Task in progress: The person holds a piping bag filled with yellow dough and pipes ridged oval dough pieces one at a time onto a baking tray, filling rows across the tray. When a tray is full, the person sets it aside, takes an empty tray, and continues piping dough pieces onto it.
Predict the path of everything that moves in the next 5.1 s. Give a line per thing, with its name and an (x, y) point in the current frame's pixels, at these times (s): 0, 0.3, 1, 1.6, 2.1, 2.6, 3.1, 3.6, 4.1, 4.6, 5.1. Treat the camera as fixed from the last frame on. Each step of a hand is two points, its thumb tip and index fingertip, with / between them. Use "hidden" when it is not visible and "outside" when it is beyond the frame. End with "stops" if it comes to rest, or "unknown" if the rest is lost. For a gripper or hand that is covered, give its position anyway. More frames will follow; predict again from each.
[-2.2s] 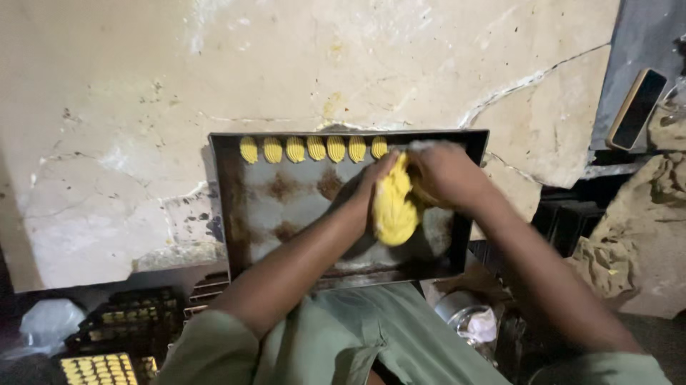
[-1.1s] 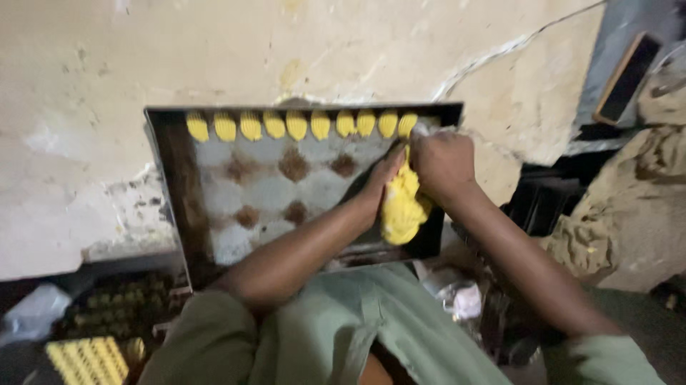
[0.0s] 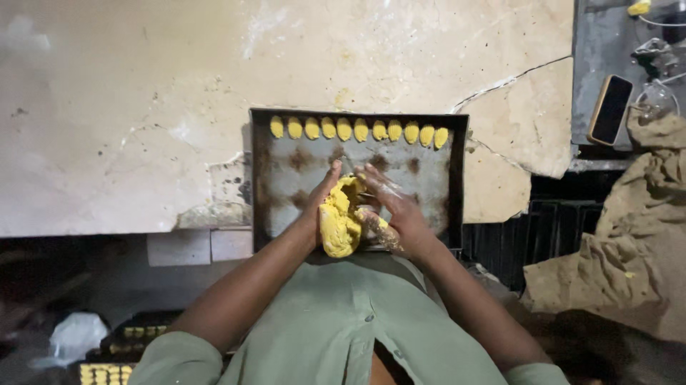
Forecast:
piping cone with yellow dough: (343, 212) (336, 212) (377, 224) (325, 230) (288, 184) (314, 197) (331, 204) (347, 200) (369, 195) (393, 198) (408, 206)
left hand: (335, 165)/(368, 183) (349, 156)/(377, 176) (385, 179)/(411, 200) (323, 199)/(334, 205) (272, 155)/(292, 153) (305, 169)/(327, 168) (321, 171)/(340, 166) (338, 168)/(357, 167) (360, 165)/(380, 166) (381, 170)/(398, 173) (399, 178)/(413, 180)
right hand: (362, 215)/(361, 177) (345, 225)/(368, 162) (442, 226)/(440, 148) (374, 183)/(374, 149) (278, 152)/(271, 145) (301, 159)/(298, 152) (329, 167)/(324, 155) (350, 181)/(342, 168) (373, 174)/(369, 162) (388, 165)/(387, 158) (407, 169)/(408, 160)

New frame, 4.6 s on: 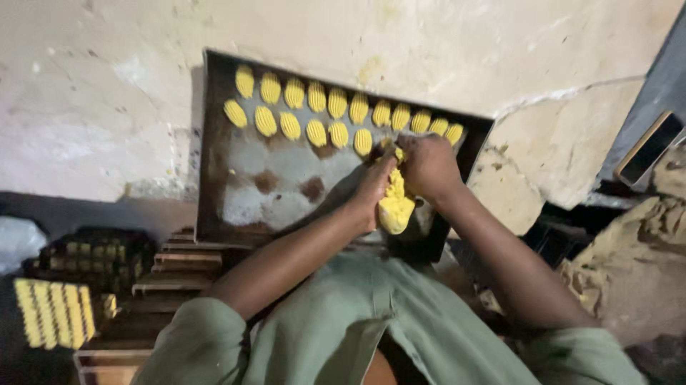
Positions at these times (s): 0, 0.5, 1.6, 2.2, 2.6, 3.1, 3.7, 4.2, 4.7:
piping cone with yellow dough: (396, 195) (409, 205) (405, 208) (393, 226) (305, 210) (295, 194) (326, 196) (353, 193) (370, 205)
left hand: (390, 157)/(407, 163) (406, 168)/(420, 174) (406, 177)/(425, 188) (379, 169)/(418, 170) (287, 175)/(319, 170) (275, 154)/(301, 156) (308, 161)/(332, 157) (336, 159)/(355, 156) (350, 171)/(370, 166)
right hand: (401, 158)/(402, 149) (421, 166)/(425, 156) (421, 206)/(433, 180) (403, 235)/(418, 172) (320, 215)/(300, 173) (277, 148)/(277, 142) (320, 177)/(321, 164) (334, 175)/(330, 154) (359, 176)/(359, 161)

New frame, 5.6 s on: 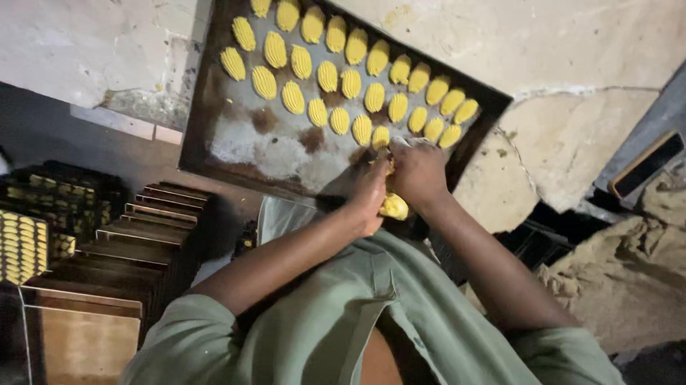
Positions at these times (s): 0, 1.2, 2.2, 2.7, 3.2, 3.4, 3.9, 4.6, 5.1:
piping cone with yellow dough: (392, 192) (420, 205) (366, 167) (347, 176) (360, 182) (386, 185) (346, 181) (278, 139) (286, 133)
left hand: (385, 155)/(402, 159) (429, 171)/(446, 180) (361, 120)/(389, 131) (370, 174)/(367, 137) (379, 135)/(395, 159) (409, 140)/(429, 147) (344, 150)/(358, 154) (263, 114)/(281, 110) (270, 109)/(294, 107)
right hand: (390, 166)/(398, 151) (432, 172)/(441, 171) (367, 202)/(411, 140) (318, 211)/(370, 145) (379, 217)/(402, 161) (389, 207)/(427, 145) (434, 143)/(473, 109) (284, 116)/(267, 98) (285, 123)/(274, 107)

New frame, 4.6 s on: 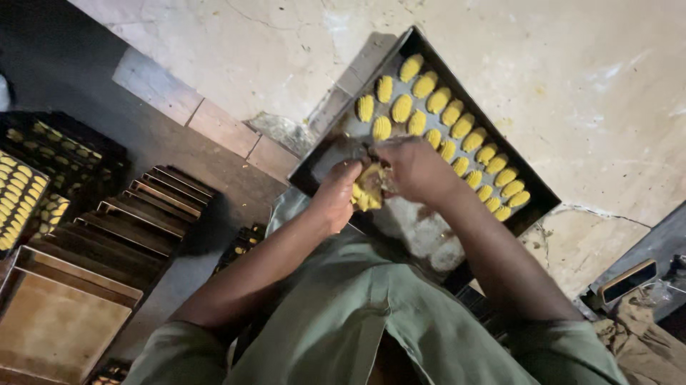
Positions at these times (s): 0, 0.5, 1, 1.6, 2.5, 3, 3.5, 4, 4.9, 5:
piping cone with yellow dough: (369, 185) (376, 182) (394, 196) (406, 222) (433, 240) (445, 253) (449, 259) (453, 272) (457, 216) (444, 212)
left hand: (361, 160)/(374, 160) (368, 158)/(384, 160) (382, 176)/(396, 177) (398, 194)/(412, 198) (419, 217)/(431, 220) (437, 227)/(451, 232) (449, 241)/(460, 249) (458, 249)/(468, 263) (463, 213)/(460, 209) (450, 204)/(443, 212)
right hand: (385, 171)/(377, 153) (382, 175)/(378, 160) (394, 185)/(396, 174) (408, 199)/(412, 193) (433, 244)/(436, 230) (447, 252)/(446, 239) (456, 259)/(461, 252) (466, 268)/(473, 264) (467, 303)/(511, 244) (458, 305)/(497, 248)

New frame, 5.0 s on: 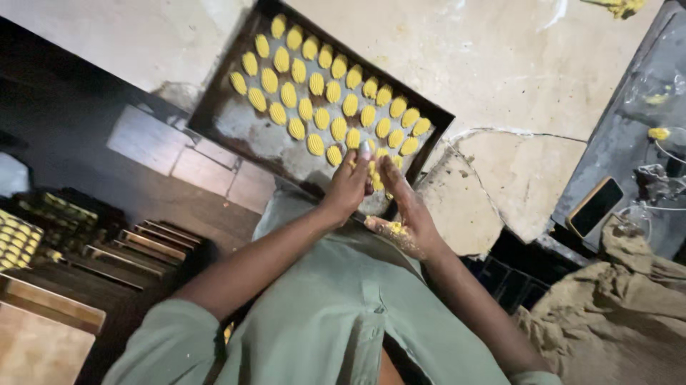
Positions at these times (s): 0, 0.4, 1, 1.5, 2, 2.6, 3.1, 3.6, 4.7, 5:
piping cone with yellow dough: (368, 167) (348, 161) (329, 143) (356, 147) (385, 209) (294, 159) (273, 136) (285, 146) (340, 179) (345, 174)
left hand: (366, 154)/(370, 170) (344, 131)/(365, 143) (334, 117)/(351, 127) (362, 116)/(382, 130) (402, 179)/(409, 198) (289, 147)/(309, 143) (267, 122)/(285, 121) (288, 143)/(304, 139) (331, 171)/(346, 166) (347, 175)/(361, 174)
right hand: (366, 222)/(388, 158) (358, 185)/(358, 141) (313, 149)/(345, 102) (343, 172)/(376, 128) (391, 197)/(411, 123) (287, 146)/(287, 117) (264, 122)/(266, 113) (284, 140)/(289, 132) (328, 186)/(328, 169) (342, 174)/(344, 164)

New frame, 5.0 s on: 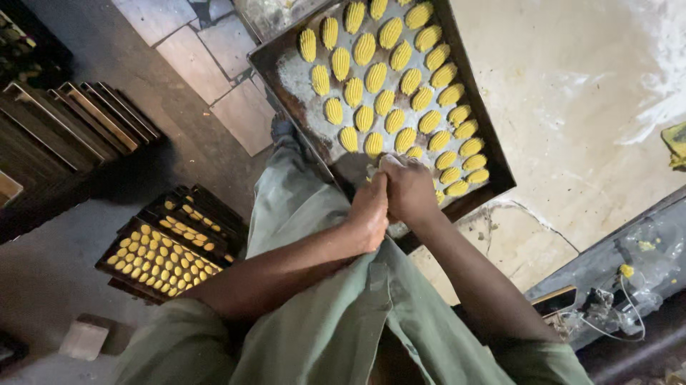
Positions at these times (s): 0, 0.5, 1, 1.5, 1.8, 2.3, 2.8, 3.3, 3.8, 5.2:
dark metal baking tray: (386, 105) (386, 105) (386, 105) (386, 105) (386, 105) (386, 105) (401, 140) (473, 184) stops
piping cone with yellow dough: (381, 176) (368, 172) (402, 159) (373, 151) (360, 119) (317, 129) (229, 68) (268, 22) (268, 48) (200, 23)
left hand: (378, 175)/(389, 179) (370, 170)/(385, 173) (393, 143)/(414, 150) (386, 174)/(375, 152) (375, 133)/(372, 123) (309, 124)/(337, 128) (230, 46)/(250, 68) (283, 33)/(282, 31) (275, 34)/(281, 46) (201, 7)/(221, 15)
right hand: (384, 181)/(390, 172) (369, 170)/(378, 167) (419, 196)/(423, 139) (386, 162)/(394, 100) (363, 144)/(361, 119) (270, 179)/(296, 42) (468, 204)/(511, 204) (586, 105)/(629, 117) outside outside

